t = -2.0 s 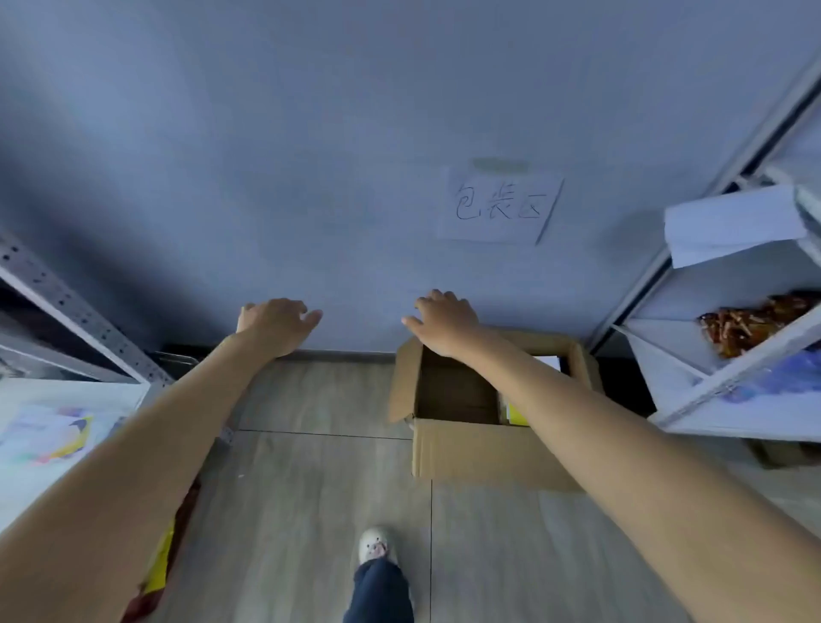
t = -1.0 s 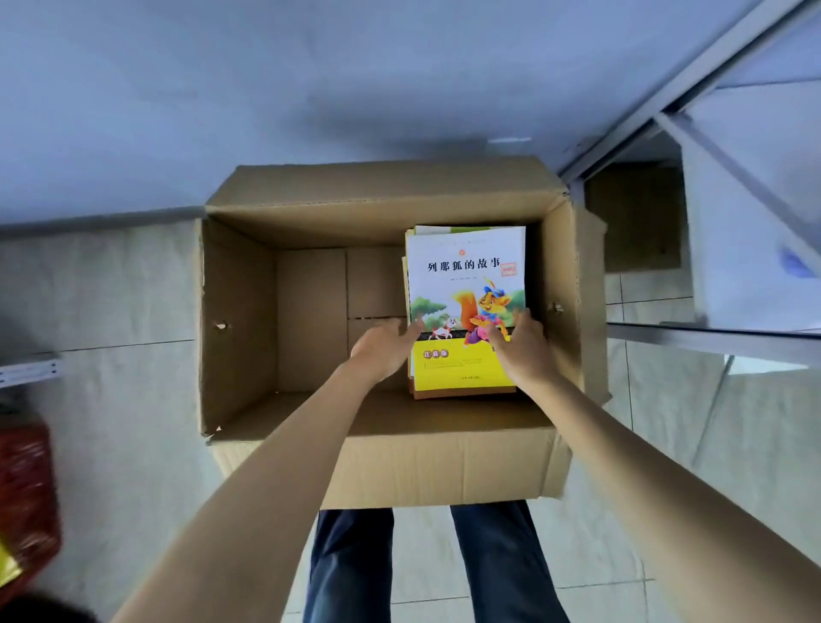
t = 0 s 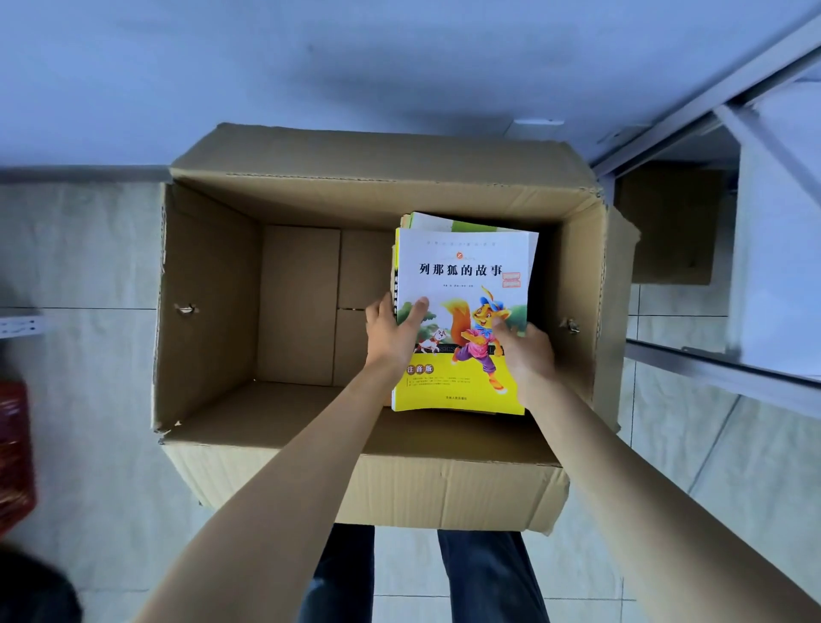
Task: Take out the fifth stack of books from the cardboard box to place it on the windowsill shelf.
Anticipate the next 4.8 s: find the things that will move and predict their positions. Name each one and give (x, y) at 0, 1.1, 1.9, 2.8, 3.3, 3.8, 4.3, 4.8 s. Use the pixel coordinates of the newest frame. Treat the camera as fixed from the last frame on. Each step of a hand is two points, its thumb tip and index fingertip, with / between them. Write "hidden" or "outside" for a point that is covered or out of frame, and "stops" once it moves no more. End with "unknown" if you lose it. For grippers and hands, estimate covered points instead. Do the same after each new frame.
left hand: (424, 294)/(391, 289) (410, 285)/(405, 296) unknown

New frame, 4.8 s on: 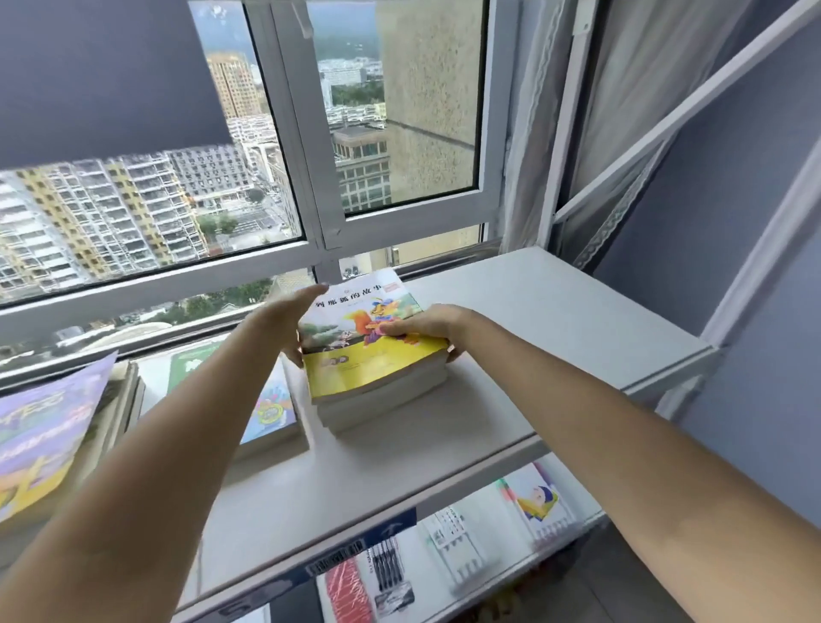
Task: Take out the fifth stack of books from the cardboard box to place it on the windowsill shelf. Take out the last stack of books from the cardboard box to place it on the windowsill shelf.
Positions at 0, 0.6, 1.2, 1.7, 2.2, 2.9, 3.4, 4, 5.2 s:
book stack with yellow and white cartoon cover: (371, 347) (351, 344) stops
left hand: (335, 288)/(321, 312) (641, 430)/(608, 422) unknown
right hand: (379, 330)/(412, 339) outside/(813, 496) unknown

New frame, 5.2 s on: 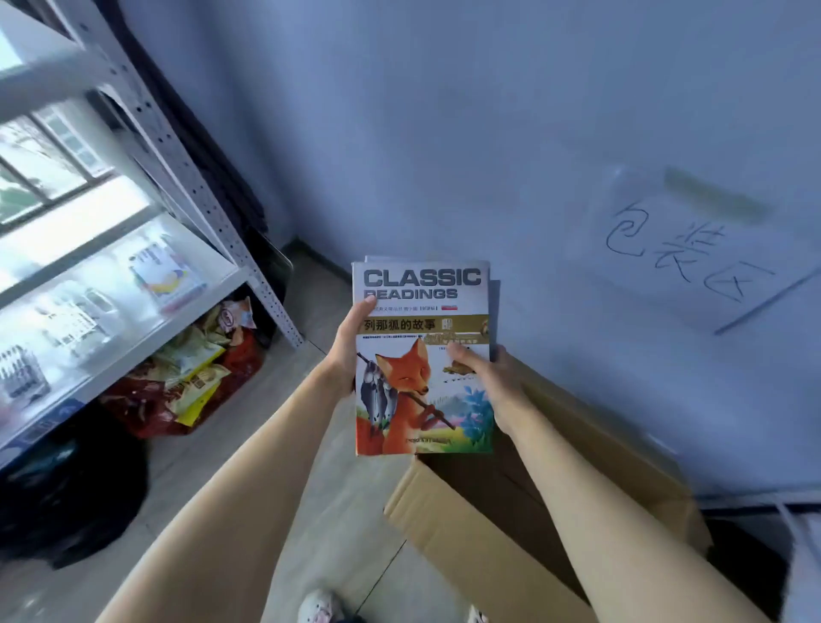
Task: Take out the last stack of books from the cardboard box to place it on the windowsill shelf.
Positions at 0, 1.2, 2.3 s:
Classic Readings book stack with orange fox cover: (423, 357) outside outside
left hand: (380, 301)/(410, 321) outside outside
right hand: (444, 347)/(458, 344) outside outside

